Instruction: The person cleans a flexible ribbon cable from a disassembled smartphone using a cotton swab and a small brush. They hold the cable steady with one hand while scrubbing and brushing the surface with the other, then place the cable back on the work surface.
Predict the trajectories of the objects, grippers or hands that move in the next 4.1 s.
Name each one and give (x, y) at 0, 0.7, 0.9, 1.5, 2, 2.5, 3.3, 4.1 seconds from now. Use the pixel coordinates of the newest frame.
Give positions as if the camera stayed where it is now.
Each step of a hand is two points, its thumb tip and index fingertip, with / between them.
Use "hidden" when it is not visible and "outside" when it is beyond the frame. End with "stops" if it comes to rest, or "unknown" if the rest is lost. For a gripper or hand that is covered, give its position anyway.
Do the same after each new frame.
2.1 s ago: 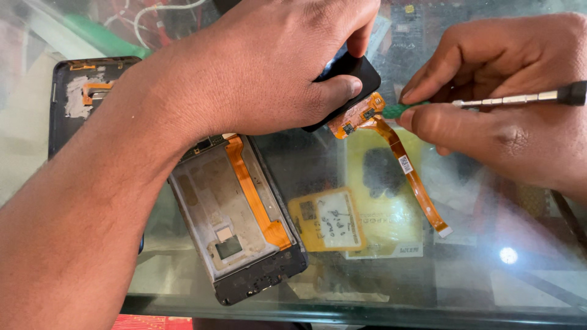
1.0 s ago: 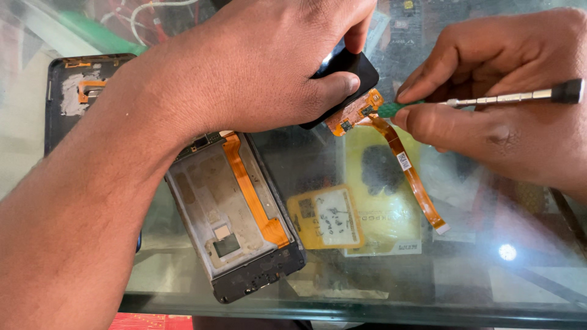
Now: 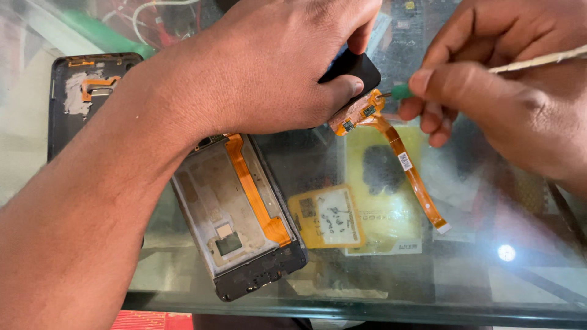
silver precision screwdriver with green tip wrap: (495, 70) (488, 89) (486, 90) (483, 94) (482, 91) (483, 89) (480, 96) (478, 90)
left hand: (350, 88)/(346, 39) (348, 110)/(346, 44) (346, 112)/(344, 46) (351, 112)/(341, 51) (347, 107)/(345, 48) (348, 108)/(343, 49) (351, 112)/(346, 44) (338, 118)/(343, 49)
right hand: (423, 70)/(427, 79) (412, 106)/(421, 97) (410, 106)/(419, 98) (413, 110)/(414, 98) (410, 107)/(414, 100) (411, 107)/(415, 99) (409, 111)/(411, 100) (410, 104)/(414, 96)

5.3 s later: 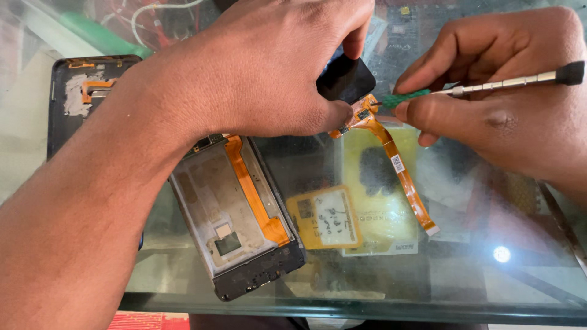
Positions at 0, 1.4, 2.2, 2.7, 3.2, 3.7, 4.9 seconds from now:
left hand: (340, 122)/(339, 52) (348, 118)/(344, 51) (345, 119)/(350, 46) (341, 119)/(346, 49) (338, 122)/(342, 53) stops
right hand: (409, 107)/(413, 97) (407, 116)/(408, 107) (408, 105)/(412, 100) (413, 103)/(415, 101) (403, 93)/(409, 92) (411, 104)/(415, 99) (412, 100)/(417, 99)

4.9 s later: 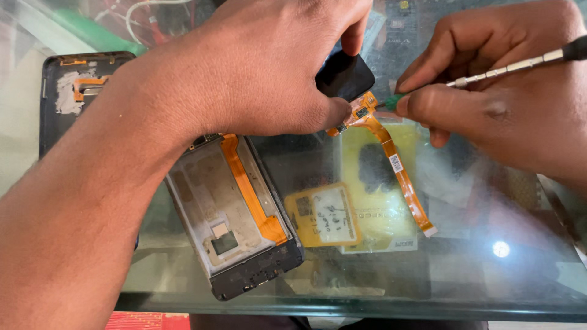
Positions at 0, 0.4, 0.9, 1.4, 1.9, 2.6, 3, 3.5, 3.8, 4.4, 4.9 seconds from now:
silver precision screwdriver with green tip wrap: (482, 76) (532, 39) (511, 103) (500, 102) (506, 104) (486, 95) (478, 86) (473, 105) (473, 114) stops
right hand: (411, 95)/(415, 95) (447, 38)/(414, 44) (442, 76)/(395, 93) (444, 93)/(403, 93) (442, 93)/(393, 94) (420, 113)/(405, 97) (411, 107)/(406, 102) (403, 118)/(402, 106) (401, 126)/(395, 111) (410, 125)/(396, 119) (413, 126)/(394, 124)

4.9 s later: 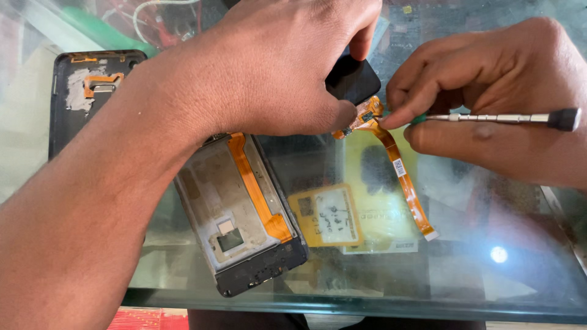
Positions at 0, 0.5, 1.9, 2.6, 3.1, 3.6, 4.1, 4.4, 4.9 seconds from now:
silver precision screwdriver with green tip wrap: (479, 117) (485, 90) (481, 96) (484, 88) stops
right hand: (415, 129)/(397, 126) (414, 106)/(405, 86) (404, 106)/(411, 108) (413, 103)/(415, 105) (414, 102)/(420, 106) (421, 102)/(421, 104) (417, 100)/(420, 106) (419, 102)/(419, 105) (414, 105)/(420, 106)

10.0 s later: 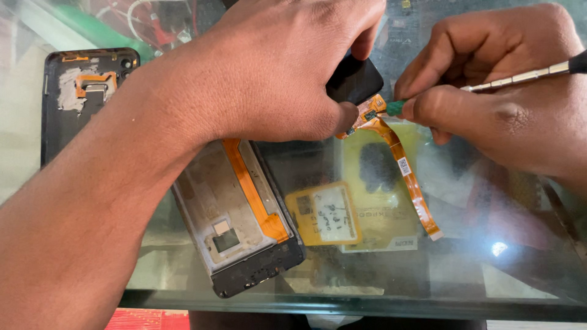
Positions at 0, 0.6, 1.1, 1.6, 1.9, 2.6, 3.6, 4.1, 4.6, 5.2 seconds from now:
silver precision screwdriver with green tip wrap: (484, 86) (482, 88) (483, 88) (481, 90) (480, 87) (481, 103) (480, 89) (481, 94) (477, 94) (474, 98)
right hand: (413, 101)/(417, 101) (412, 102)/(416, 101) (413, 100)/(416, 102) (409, 109)/(411, 103) (412, 103)/(414, 102) (413, 122)/(413, 109) (411, 108)/(415, 102) (410, 114)/(411, 104) (410, 115)/(411, 104) (392, 111)/(400, 113)

